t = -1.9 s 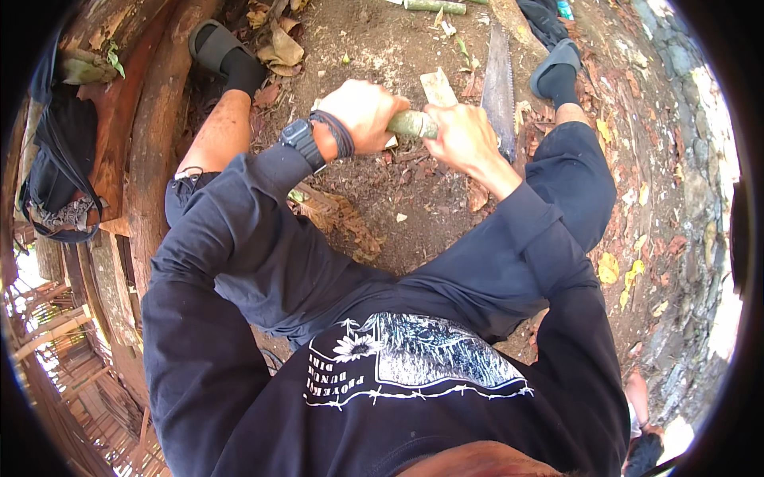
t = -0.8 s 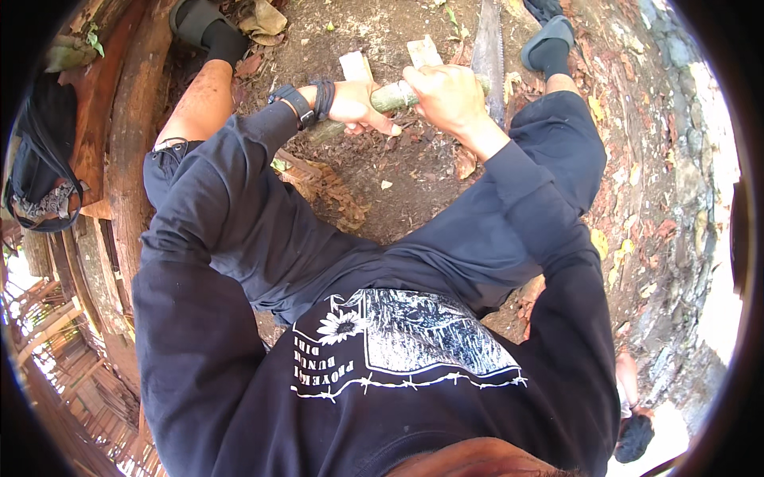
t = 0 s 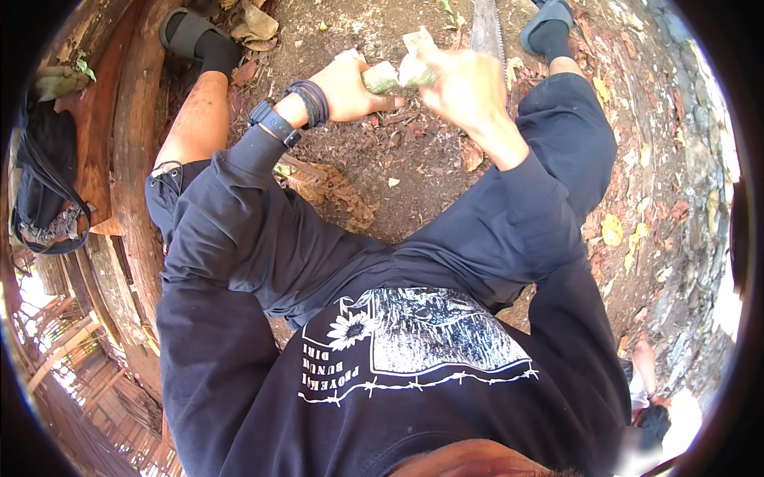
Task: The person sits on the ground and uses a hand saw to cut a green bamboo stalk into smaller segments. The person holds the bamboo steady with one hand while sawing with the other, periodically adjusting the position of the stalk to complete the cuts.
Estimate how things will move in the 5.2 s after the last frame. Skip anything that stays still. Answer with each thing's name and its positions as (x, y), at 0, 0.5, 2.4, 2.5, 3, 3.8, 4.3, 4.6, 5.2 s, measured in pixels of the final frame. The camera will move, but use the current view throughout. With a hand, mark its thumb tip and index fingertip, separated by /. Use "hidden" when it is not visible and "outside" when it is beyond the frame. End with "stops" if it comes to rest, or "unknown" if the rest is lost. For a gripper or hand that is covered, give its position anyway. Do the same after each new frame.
short green bamboo segment: (420, 70) (432, 50) outside outside outside (428, 31) outside outside outside
short green bamboo segment: (377, 79) (375, 56) outside outside outside stops
left hand: (389, 103)/(376, 89) (408, 76)/(393, 64) (363, 131)/(371, 91) (353, 135)/(361, 95) (340, 159)/(339, 127) (305, 61)/(304, 50) (302, 75)/(299, 63) (302, 75)/(300, 65) (311, 73)/(306, 65)
right hand: (423, 84)/(422, 62) (433, 73)/(429, 32) outside outside outside (454, 47)/(444, 27) outside outside outside

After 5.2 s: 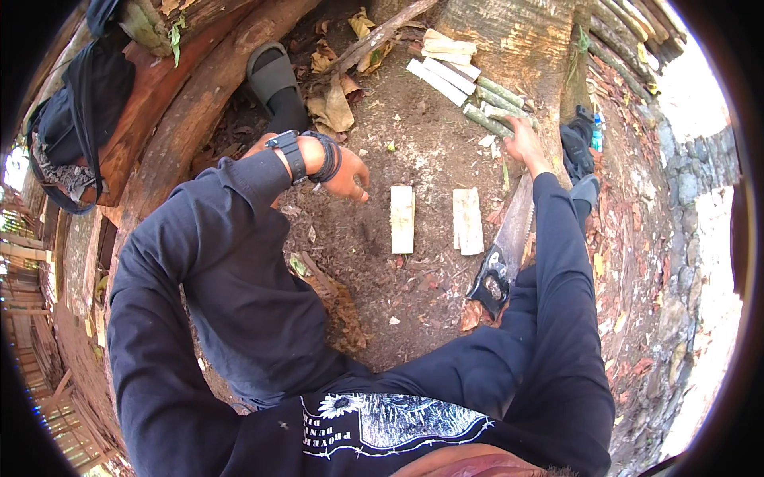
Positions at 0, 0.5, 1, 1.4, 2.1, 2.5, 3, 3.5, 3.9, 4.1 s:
short green bamboo segment: (500, 116) (503, 116) (507, 117) (509, 117) (513, 118) (500, 86) stops
left hand: (367, 199)/(362, 183) (414, 186)/(404, 173) (393, 194)/(385, 181) (360, 200)/(356, 185) (359, 198)/(353, 183) (354, 195)/(347, 181) (361, 194)/(355, 178) (345, 195)/(339, 181) (367, 189)/(360, 176) (422, 95)/(437, 139)
right hand: (506, 138)/(507, 118) (511, 141)/(513, 126) (493, 129)/(489, 108) (498, 135)/(496, 122) (501, 139)/(499, 119) (517, 85)/(520, 57) (520, 134)/(524, 113) (512, 116)/(520, 98) (554, 151)/(562, 153) (603, 133)/(603, 128)

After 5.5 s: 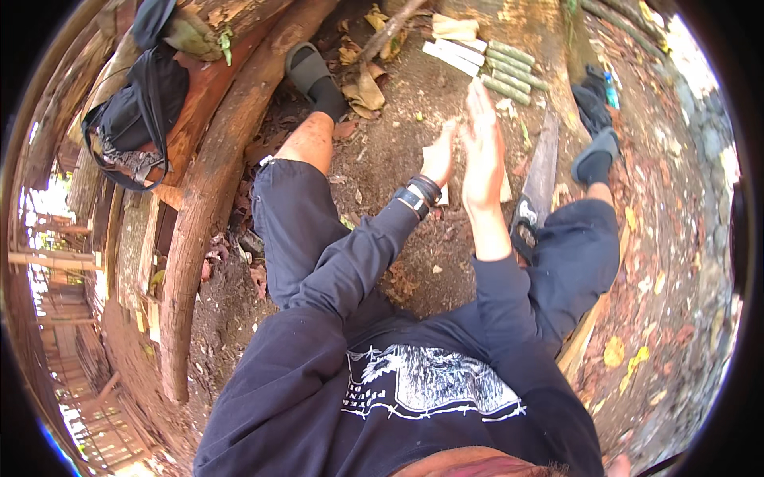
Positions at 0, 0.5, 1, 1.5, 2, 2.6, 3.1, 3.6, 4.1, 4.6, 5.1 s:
long wooden slats: (581, 334) (581, 334) (581, 334) (581, 334) (581, 334) (612, 354) (613, 352) (593, 350) (585, 331) stops
left hand: (446, 125)/(460, 120) (487, 148)/(480, 130) (511, 154)/(513, 111) (442, 88)/(490, 108) (237, 83)/(240, 64) (304, 55)/(308, 29) (311, 48)/(314, 29) (286, 60)/(291, 36) (77, 230)/(77, 164) outside (609, 79)/(617, 71)
right hand: (493, 106)/(476, 83) (516, 129)/(491, 116) (504, 150)/(475, 138) (499, 144)/(520, 124) (595, 369)/(602, 370) (544, 385)/(562, 388) (545, 415)/(563, 416) (545, 400)/(560, 403) (548, 387)/(561, 390) stops

